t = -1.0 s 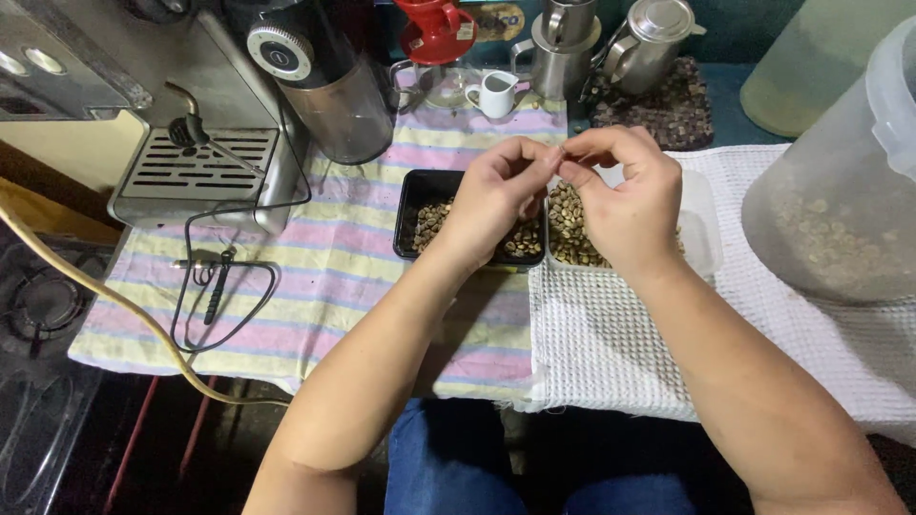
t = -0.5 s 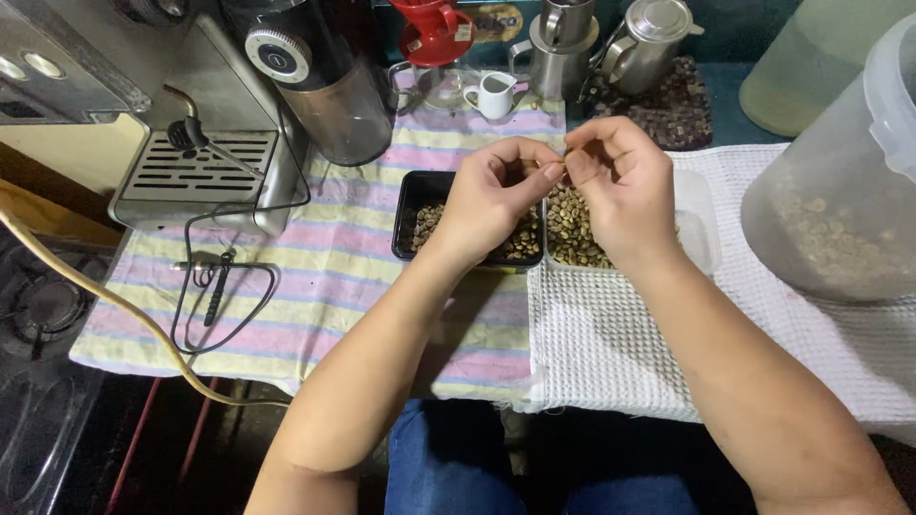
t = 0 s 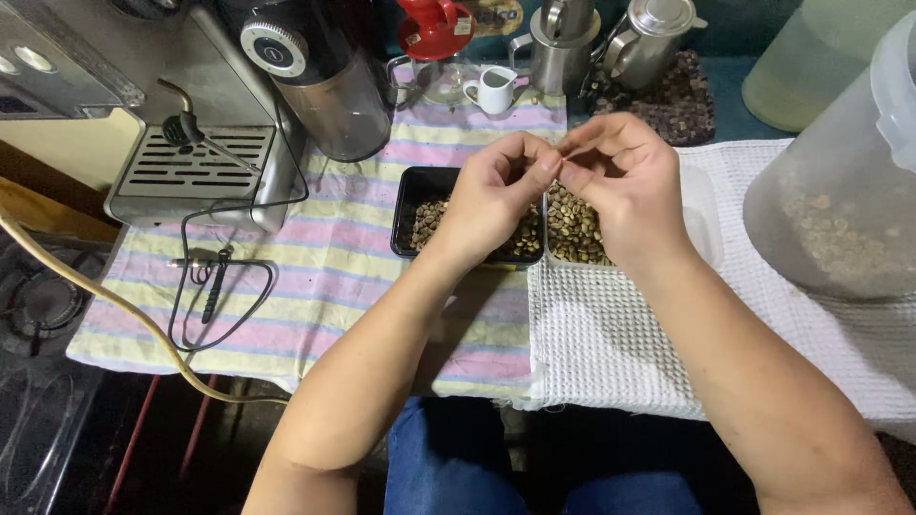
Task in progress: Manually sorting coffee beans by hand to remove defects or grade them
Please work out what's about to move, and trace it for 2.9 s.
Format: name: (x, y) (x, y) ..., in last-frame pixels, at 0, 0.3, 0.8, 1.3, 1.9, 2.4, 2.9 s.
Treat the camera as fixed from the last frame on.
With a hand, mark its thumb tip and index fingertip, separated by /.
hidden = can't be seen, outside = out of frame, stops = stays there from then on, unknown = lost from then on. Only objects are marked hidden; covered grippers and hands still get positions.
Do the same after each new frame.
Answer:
pale coffee bean: hidden hidden hidden (539, 151) (546, 158) (560, 148) (555, 151)
left hand: (560, 156)/(559, 167) (521, 142)/(524, 144) (475, 117)/(531, 113) (470, 110)/(548, 108) (481, 115)/(563, 114) (552, 144)/(558, 156) (551, 155)/(551, 156)
right hand: (555, 163)/(575, 143) (551, 164)/(545, 156) (521, 185)/(511, 162) (525, 184)/(519, 187) (531, 182)/(532, 184) (564, 146)/(576, 139) (605, 132)/(593, 121)

